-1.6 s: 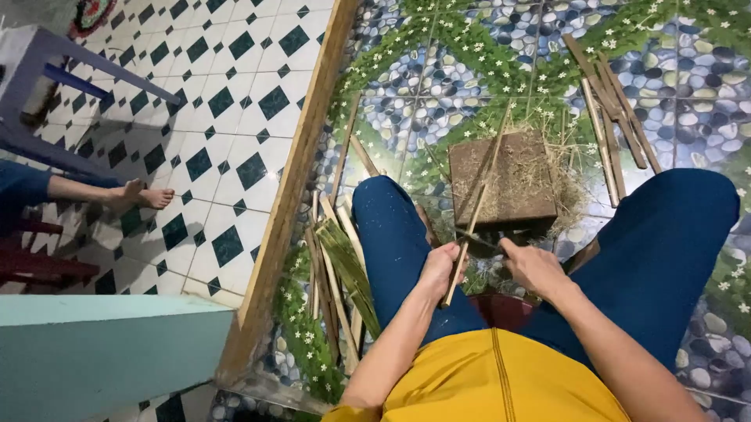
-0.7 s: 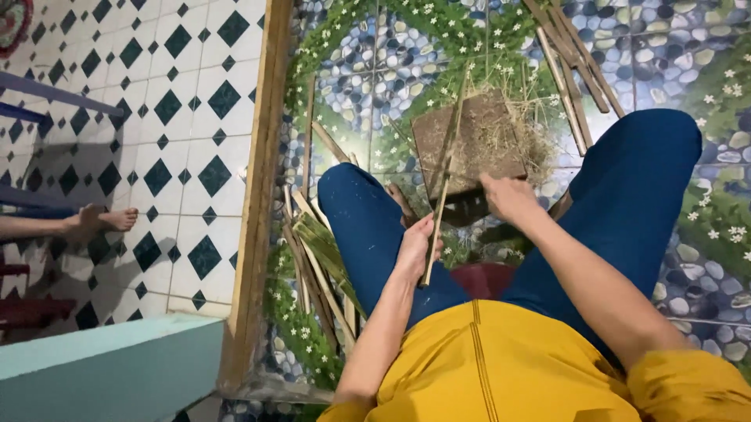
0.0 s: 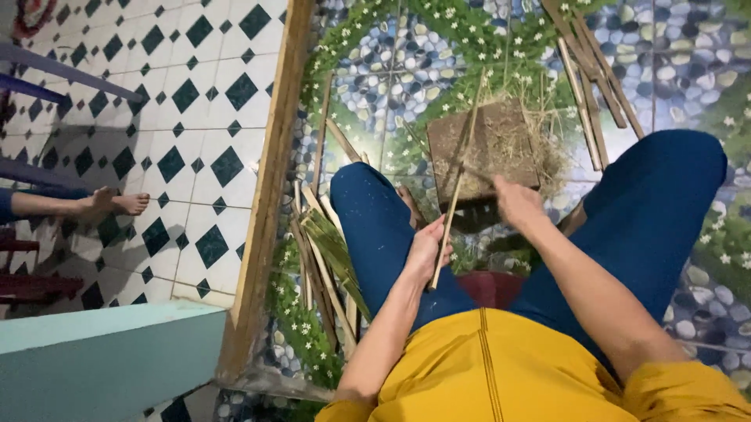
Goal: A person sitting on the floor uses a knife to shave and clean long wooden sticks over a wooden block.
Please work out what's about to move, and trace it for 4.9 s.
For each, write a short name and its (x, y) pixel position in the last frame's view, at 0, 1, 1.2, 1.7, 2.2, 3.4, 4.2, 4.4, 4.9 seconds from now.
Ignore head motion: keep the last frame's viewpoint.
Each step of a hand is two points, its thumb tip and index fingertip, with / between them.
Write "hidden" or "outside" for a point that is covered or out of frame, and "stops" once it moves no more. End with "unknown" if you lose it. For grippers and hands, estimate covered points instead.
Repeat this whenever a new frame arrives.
flat bamboo strip: (460, 178) (453, 181) (453, 179) (453, 179) (452, 176) (433, 214) (425, 247) (432, 241) (433, 240)
dark-bladed knife: (481, 175) (463, 217) (469, 193) (478, 172) (470, 183) (469, 169) (499, 138) (484, 150) (491, 147)
left hand: (440, 227)/(444, 218) (441, 221)/(453, 226) (439, 218)/(453, 220) (439, 221)/(449, 226) (439, 218)/(450, 218) (409, 264)/(425, 264) (392, 299)/(410, 299) (399, 304)/(397, 290) (402, 298)/(400, 285)
right hand: (502, 200)/(501, 194) (483, 237)/(479, 223) (489, 210)/(485, 197) (496, 197)/(494, 191) (494, 203)/(490, 196) (489, 192)/(484, 179) (520, 159)/(515, 141) (519, 175)/(508, 156) (530, 167)/(514, 168)

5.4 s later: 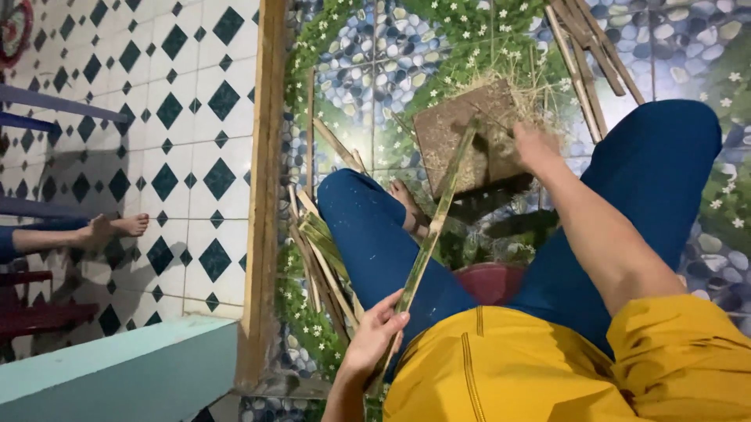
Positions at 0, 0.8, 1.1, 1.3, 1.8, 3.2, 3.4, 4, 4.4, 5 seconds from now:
flat bamboo strip: (429, 244) (433, 244) (433, 244) (433, 244) (434, 235) (437, 217) (435, 216) (431, 217) (431, 231) (430, 229)
dark-bladed knife: (500, 124) (475, 149) (470, 149) (477, 156) (488, 141) (481, 142) (454, 190) (462, 172) (499, 123) (451, 209)
left hand: (407, 310)/(403, 289) (420, 310)/(417, 282) (421, 311)/(417, 281) (416, 314)/(413, 279) (410, 314)/(412, 280) (416, 289)/(417, 257) (414, 289)/(416, 257) (411, 290)/(413, 259) (405, 310)/(405, 278) (402, 302)/(407, 266)
right hand: (535, 149)/(518, 137) (501, 162)/(500, 169) (501, 167)/(497, 169) (505, 173)/(502, 171) (513, 161)/(512, 167) (510, 165)/(510, 164) (492, 207)/(478, 196) (495, 187)/(484, 175) (527, 147)/(519, 143) (511, 214)/(472, 203)

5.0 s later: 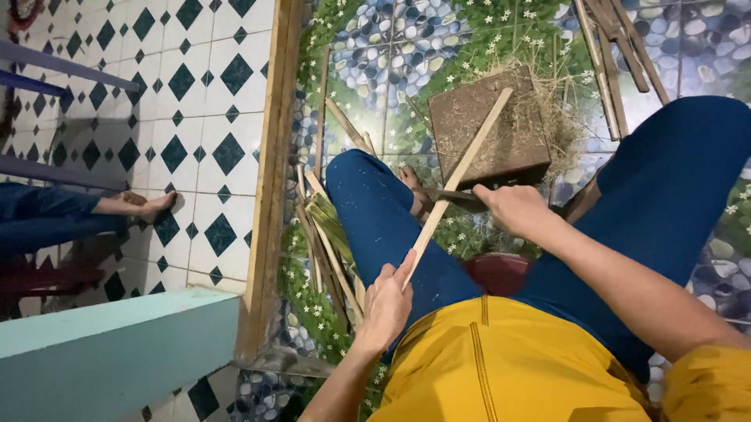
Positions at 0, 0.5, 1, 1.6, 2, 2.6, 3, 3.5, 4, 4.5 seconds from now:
dark-bladed knife: (459, 196) (472, 168) (526, 109) (504, 127) (495, 136) (470, 156) (450, 191) (466, 171) (480, 151) (481, 147)
right hand: (519, 204)/(480, 191) (520, 180)/(492, 159) (560, 137)/(544, 107) (537, 138)/(525, 144) (531, 150)/(506, 131) (507, 166)/(486, 155) (489, 197)/(471, 192) (493, 185)/(490, 186) (513, 173)/(509, 168) (506, 164)/(504, 164)

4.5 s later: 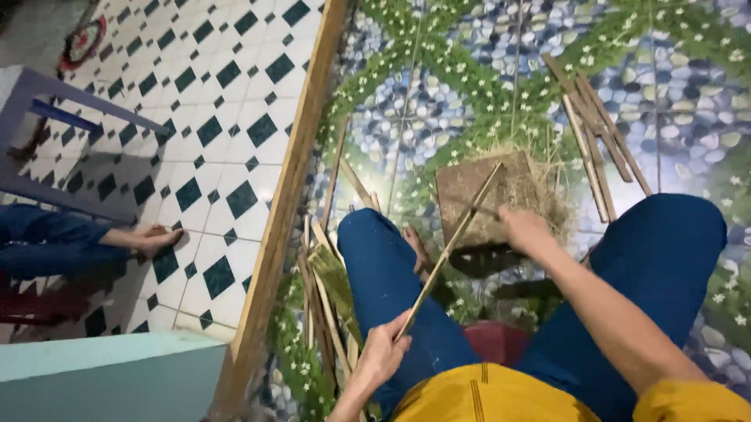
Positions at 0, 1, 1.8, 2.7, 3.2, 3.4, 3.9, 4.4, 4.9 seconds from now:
flat bamboo strip: (434, 272) (440, 256) (442, 274) (435, 274) (427, 288) (427, 293) (430, 285) (420, 286) (417, 288)
dark-bladed knife: (486, 211) (519, 179) (464, 242) (471, 227) (480, 210) (498, 186) (502, 189) (486, 202) (500, 192)
left hand: (404, 338)/(415, 310) (405, 332)/(408, 307) (421, 308)/(429, 295) (411, 309)/(428, 301) (396, 331)/(416, 320) (398, 331)/(418, 320) (405, 333)/(419, 317) (394, 329)/(417, 319) (390, 325)/(416, 317)
right hand: (509, 228)/(507, 228) (542, 189)/(533, 194) (491, 261)/(482, 246) (502, 244)/(488, 228) (500, 220)/(497, 226) (516, 195)/(515, 207) (523, 214)/(518, 192) (513, 224)/(501, 210) (519, 192)/(517, 215)

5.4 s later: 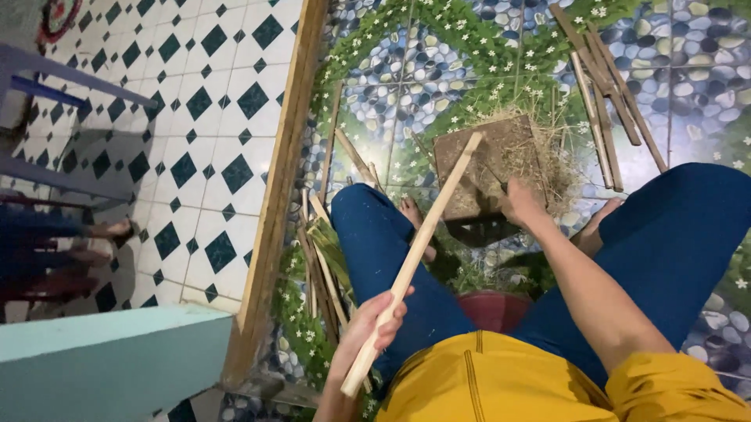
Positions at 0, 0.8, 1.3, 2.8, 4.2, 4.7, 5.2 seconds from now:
flat bamboo strip: (417, 252) (452, 193) (456, 197) (461, 200) (458, 199) (462, 196) (468, 190)
dark-bladed knife: (495, 177) (469, 219) (473, 208) (474, 198) (478, 194) (485, 195) (480, 206)
left hand: (392, 294)/(413, 289) (447, 220)/(454, 220) (447, 225)/(452, 221) (452, 223)/(465, 218) (454, 238)/(451, 224) (455, 240)/(453, 224) (457, 244)/(458, 224)
right hand: (513, 200)/(509, 182) (488, 238)/(485, 229) (491, 231)/(494, 226) (488, 217)/(494, 218) (502, 219)/(500, 214) (506, 220)/(503, 213) (502, 226)/(497, 220)

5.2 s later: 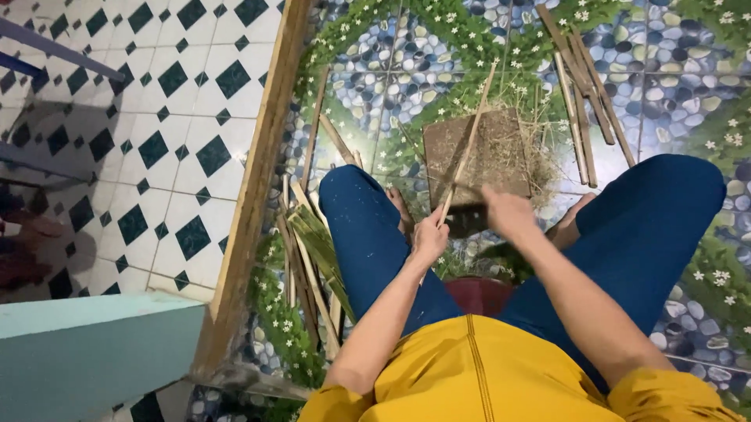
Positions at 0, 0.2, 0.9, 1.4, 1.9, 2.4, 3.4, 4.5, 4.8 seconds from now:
flat bamboo strip: (459, 173) (459, 170) (456, 174) (452, 179) (451, 181) (447, 179) (451, 180) (509, 76) (480, 87)
dark-bladed knife: (469, 190) (468, 184) (466, 189) (457, 196) (457, 200) (457, 205) (453, 193) (499, 130) (480, 143)
left hand: (446, 227)/(447, 208) (445, 230)/(447, 209) (440, 227)/(440, 209) (447, 219)/(448, 212) (441, 213)/(449, 213) (439, 210)/(445, 212) (441, 203)/(444, 219) (467, 208)/(466, 208) (464, 217)/(462, 199)
right hand: (490, 210)/(485, 205) (489, 206)/(484, 200) (490, 210)/(484, 201) (479, 218)/(473, 208) (481, 222)/(473, 210) (473, 224)/(469, 210) (478, 218)/(472, 204) (476, 168)/(483, 170) (467, 176)/(476, 183)

